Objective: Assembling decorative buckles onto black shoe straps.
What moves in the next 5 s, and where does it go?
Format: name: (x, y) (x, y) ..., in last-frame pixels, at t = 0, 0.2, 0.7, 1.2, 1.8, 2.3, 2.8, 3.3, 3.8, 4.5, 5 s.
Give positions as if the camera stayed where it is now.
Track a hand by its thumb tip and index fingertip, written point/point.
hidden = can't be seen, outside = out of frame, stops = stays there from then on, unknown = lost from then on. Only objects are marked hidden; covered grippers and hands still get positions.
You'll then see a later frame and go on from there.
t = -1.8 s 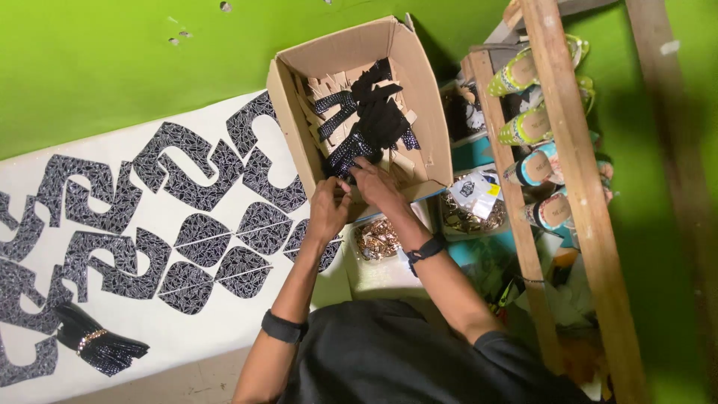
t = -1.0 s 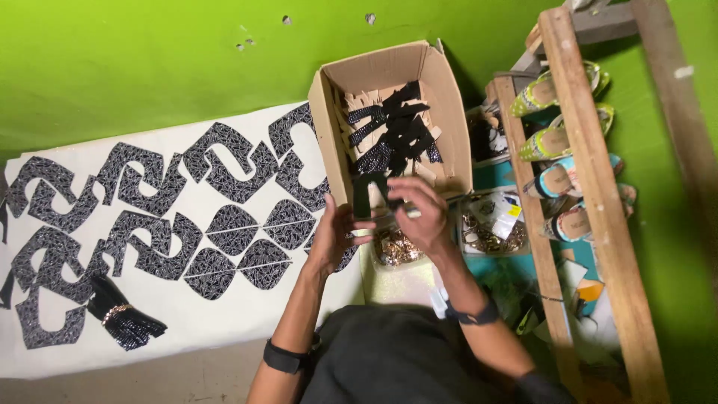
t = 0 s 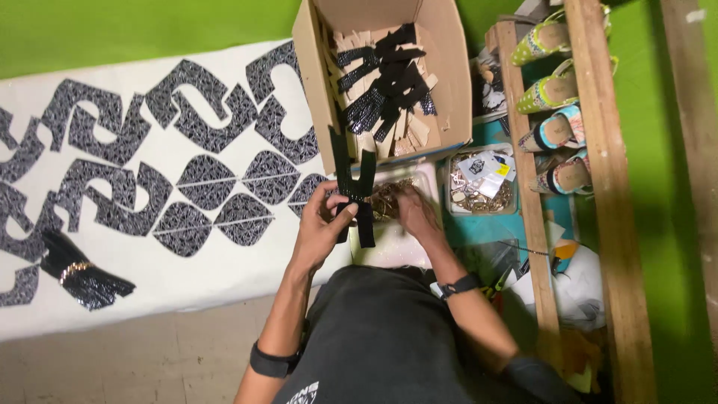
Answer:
black rhinestone shoe strap: (355, 195) (354, 198) (352, 200) (351, 199) (359, 200) (370, 202) (380, 203) (379, 209) (377, 209) (383, 204) (341, 218)
gold decorative buckle: hidden hidden hidden hidden (410, 196) (405, 196) (380, 205) (378, 210) (376, 210) (379, 209) (346, 220)
left hand: (356, 209)/(348, 189) (356, 212)/(349, 190) (350, 210)/(342, 191) (351, 210)/(346, 196) (359, 213)/(352, 193) (367, 211)/(361, 189) (374, 218)/(367, 186) (373, 221)/(364, 189) (374, 215)/(366, 195) (377, 214)/(366, 198) (346, 224)/(338, 211)
right hand: (399, 205)/(391, 190) (403, 200)/(395, 188) (406, 209)/(405, 192) (406, 202)/(404, 190) (409, 198)/(407, 193) (414, 206)/(416, 195) (401, 220)/(398, 203) (396, 220)/(394, 210) (398, 218)/(403, 200) (389, 212)/(393, 195) (360, 225)/(360, 213)

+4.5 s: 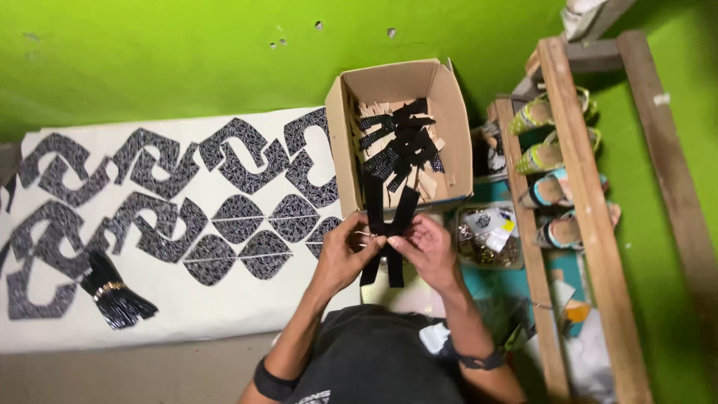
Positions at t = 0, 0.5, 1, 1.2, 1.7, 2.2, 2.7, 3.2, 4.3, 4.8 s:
black rhinestone shoe strap: (387, 229) (354, 240) (238, 329) outside outside (74, 376) (66, 306) (106, 296) (112, 297) (113, 301)
gold decorative buckle: (384, 237) (356, 246) (243, 332) outside outside (73, 379) (66, 309) (106, 298) stops
left hand: (382, 239)/(373, 225) (354, 247)/(348, 236) (175, 370)/(114, 382) outside outside (50, 402)/(46, 392) (35, 324)/(38, 318) (88, 307)/(87, 302) (97, 305)/(95, 304) (67, 326)/(68, 319)
right hand: (392, 241)/(397, 227) (366, 251)/(367, 242) (235, 345)/(232, 330) outside outside (49, 392)/(62, 387) (50, 310)/(53, 308) (89, 296)/(91, 291) (86, 297)/(91, 288) (98, 310)/(102, 300)

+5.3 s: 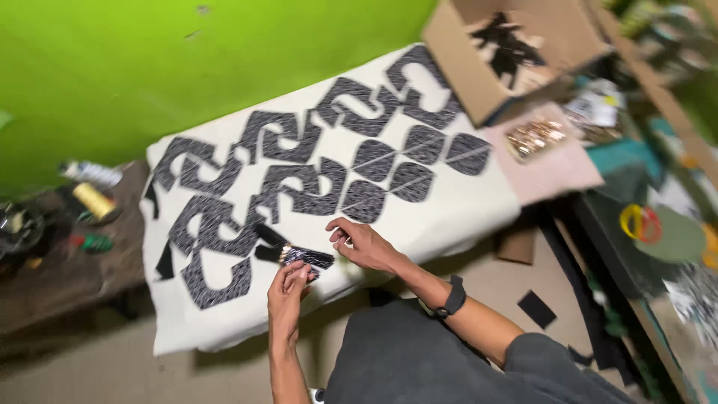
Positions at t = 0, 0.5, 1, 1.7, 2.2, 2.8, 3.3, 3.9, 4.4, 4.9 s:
black rhinestone shoe strap: hidden hidden hidden (511, 79) (511, 79) (505, 84) (534, 62) (564, 95) (556, 123) (550, 132)
left hand: (303, 270)/(303, 264) (398, 293)/(397, 283) (544, 257)/(535, 252) (592, 171)/(583, 169) (534, 105)/(538, 95) (531, 78)/(527, 74) (524, 78)/(523, 83) (572, 92)/(562, 80) (563, 130)/(548, 108) (559, 139)/(543, 120)
right hand: (336, 245)/(331, 231) (448, 282)/(447, 266) (583, 267)/(583, 250) (599, 185)/(597, 176) (562, 97)/(561, 90) (507, 105)/(502, 97) (541, 68)/(547, 53) (586, 116)/(581, 106) (576, 153)/(569, 151) (561, 156)/(559, 144)

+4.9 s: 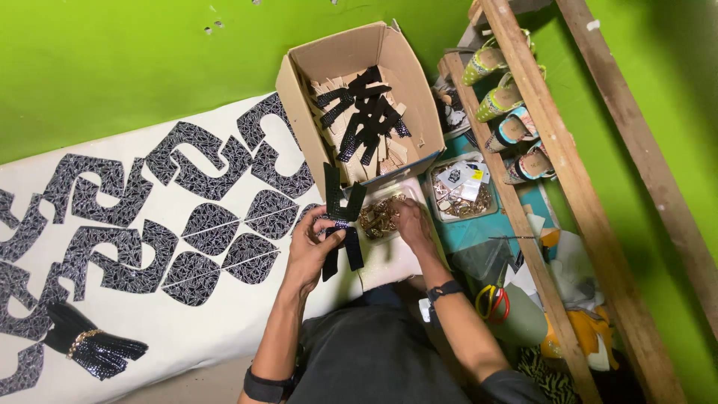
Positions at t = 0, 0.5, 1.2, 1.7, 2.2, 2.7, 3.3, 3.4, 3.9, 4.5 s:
black rhinestone shoe strap: (341, 222) (350, 217) (361, 196) (359, 193) (356, 194) (358, 198) (344, 216) (337, 230) (317, 307) outside
gold decorative buckle: hidden (397, 205) (361, 202) (358, 198) (355, 198) (357, 202) (343, 224) (338, 234) (324, 313) hidden
left hand: (343, 235)/(333, 208) (346, 225)/(337, 197) (358, 210)/(348, 178) (358, 209)/(350, 176) (354, 203)/(345, 176) (358, 207)/(349, 183) (341, 226)/(337, 218) (332, 238)/(327, 231) (318, 325)/(289, 324) outside
right hand: (395, 217)/(394, 204) (400, 209)/(401, 202) (378, 206)/(380, 193) (376, 200)/(385, 190) (372, 199)/(380, 185) (366, 206)/(370, 187) (354, 226)/(359, 193) (350, 238)/(354, 204) (331, 303)/(324, 291) outside

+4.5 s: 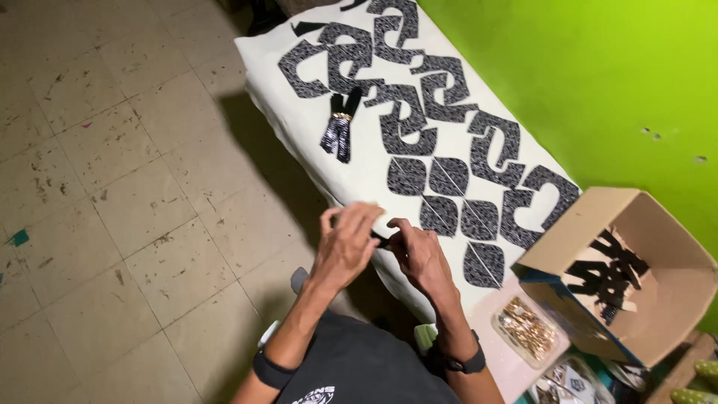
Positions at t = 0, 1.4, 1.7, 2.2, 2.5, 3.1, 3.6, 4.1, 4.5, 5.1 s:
black rhinestone shoe strap: (381, 240) (327, 104) (329, 120) (327, 110) (325, 112) (325, 113) (327, 105) (337, 108) stops
left hand: (376, 241)/(378, 211) (319, 90)/(315, 88) (325, 108)/(318, 106) (315, 97)/(314, 91) (315, 99)/(312, 95) (314, 101)/(309, 97) (316, 80)/(311, 80) (348, 101)/(348, 101) (399, 219)/(399, 216) (490, 318)/(493, 319)
right hand: (393, 242)/(393, 225) (327, 92)/(331, 87) (326, 102)/(330, 96) (330, 95)/(333, 91) (326, 92)/(330, 88) (327, 93)/(335, 85) (342, 85)/(347, 77) (373, 116)/(376, 116) (417, 241)/(422, 240) (482, 349)/(487, 347)

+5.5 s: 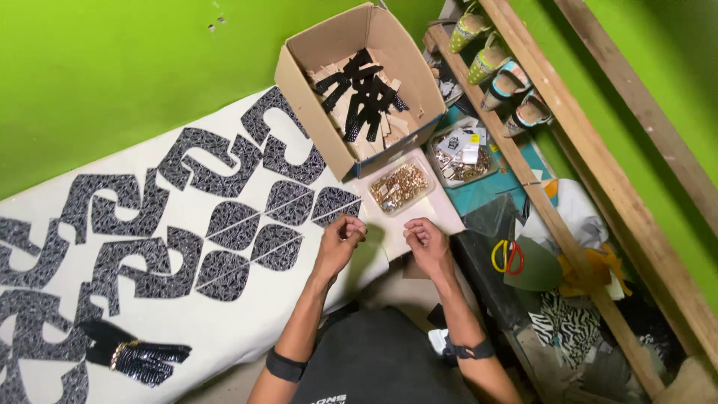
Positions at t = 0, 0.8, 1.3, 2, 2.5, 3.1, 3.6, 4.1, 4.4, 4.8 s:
black rhinestone shoe strap: hidden (385, 90) (380, 106) (403, 126) (384, 200) (390, 200) (385, 194) stops
gold decorative buckle: hidden hidden hidden hidden hidden hidden (415, 195) (413, 201) (409, 201) (401, 190)
left hand: (362, 231)/(363, 228) (374, 144)/(373, 133) (374, 137)/(370, 136) (397, 153)/(372, 134) (385, 209)/(380, 205) (389, 213)/(387, 206) (384, 205)/(380, 192) stops
right hand: (405, 233)/(406, 227) (387, 121)/(384, 116) (383, 131)/(374, 133) (408, 119)/(407, 110) (416, 180)/(415, 174) (416, 193)/(418, 191) (419, 189)/(417, 184) (414, 200)/(416, 192) (417, 193)/(417, 186) (418, 186)/(411, 181)

